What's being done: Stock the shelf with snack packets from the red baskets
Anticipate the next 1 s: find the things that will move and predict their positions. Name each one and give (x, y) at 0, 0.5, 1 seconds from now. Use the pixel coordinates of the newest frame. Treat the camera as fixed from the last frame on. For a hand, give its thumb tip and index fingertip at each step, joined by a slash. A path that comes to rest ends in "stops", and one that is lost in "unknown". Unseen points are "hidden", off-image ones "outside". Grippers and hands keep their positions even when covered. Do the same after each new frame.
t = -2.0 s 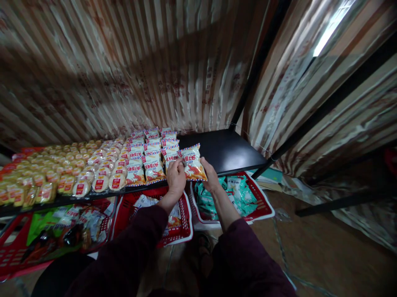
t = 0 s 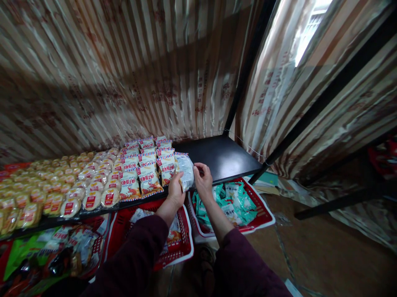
white and orange snack packet with striped edges: (184, 171) (190, 161) (192, 152)
right hand: (196, 167)/(195, 165) (197, 164)/(194, 158) (192, 163)/(196, 155)

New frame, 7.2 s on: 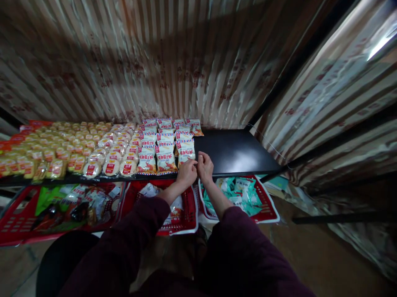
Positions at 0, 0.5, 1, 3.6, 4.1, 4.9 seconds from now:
white and orange snack packet with striped edges: hidden hidden hidden (178, 199) (202, 185) (202, 170)
left hand: (192, 168)/(198, 164) (172, 213)/(173, 213) (171, 212)/(174, 212) unknown
right hand: (202, 156)/(198, 154) (175, 206)/(170, 203) (174, 208)/(168, 208) (181, 213)/(178, 193) (200, 184)/(194, 176) (203, 156)/(195, 161)

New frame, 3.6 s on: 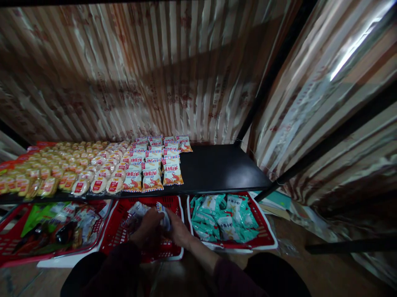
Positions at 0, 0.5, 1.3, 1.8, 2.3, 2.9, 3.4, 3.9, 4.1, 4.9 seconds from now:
white and orange snack packet with striped edges: (163, 217) (182, 200) (181, 184) (185, 182) (184, 183) (182, 183) (182, 185) (179, 184) (178, 183) (174, 176)
right hand: (165, 233)/(163, 210) (178, 199)/(175, 191) (183, 171)/(177, 176) (187, 169)/(181, 174) (186, 171)/(181, 175) (185, 177)/(180, 174) (184, 182)/(180, 178) (186, 178)/(180, 177) (187, 177)/(181, 176) (178, 180)/(180, 171)

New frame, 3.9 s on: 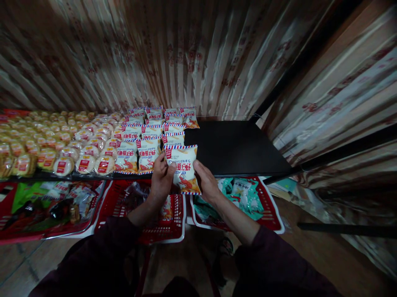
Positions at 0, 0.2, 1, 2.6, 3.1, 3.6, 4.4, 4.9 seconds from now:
white and orange snack packet with striped edges: (184, 169) (182, 168) (178, 160) (184, 163) (186, 160) (192, 157) (195, 152) (194, 153)
left hand: (176, 163)/(167, 154) (173, 164)/(164, 156) (188, 170)/(177, 156) (183, 166)/(183, 158) unknown
right hand: (194, 162)/(185, 160) (195, 161)/(186, 159) (184, 166)/(185, 154) (202, 165)/(193, 160) (195, 173)/(195, 152) (194, 174)/(199, 149) (204, 166)/(201, 148) (207, 161)/(202, 149)

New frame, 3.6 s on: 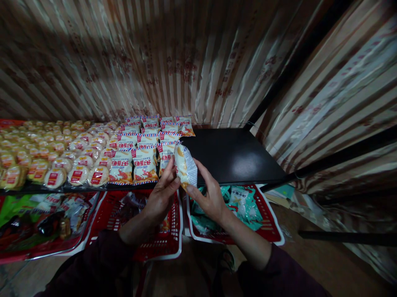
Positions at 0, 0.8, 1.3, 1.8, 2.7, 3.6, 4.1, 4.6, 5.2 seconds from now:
white and orange snack packet with striped edges: (185, 167) (189, 163) (189, 163) (192, 162) (199, 144) (191, 134) stops
left hand: (180, 178)/(173, 158) (182, 179)/(172, 156) (183, 178)/(174, 157) (188, 172)/(184, 156) (200, 155)/(193, 142) (195, 145)/(190, 139) (193, 144)/(189, 139) (191, 145)/(188, 140) (190, 143)/(190, 138)
right hand: (188, 186)/(192, 159) (197, 178)/(195, 158) (200, 171)/(196, 158) (206, 166)/(201, 156) (208, 149)/(205, 144) (198, 137)/(196, 134) (197, 138)/(195, 135) (195, 136)/(197, 132) (190, 136)/(195, 129)

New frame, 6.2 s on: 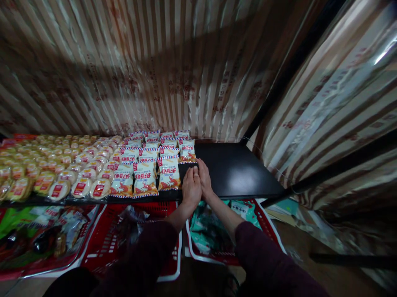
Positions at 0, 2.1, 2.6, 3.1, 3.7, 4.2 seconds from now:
white and orange snack packet with striped edges: hidden (162, 243) (162, 240) (161, 237) (159, 227) (165, 225)

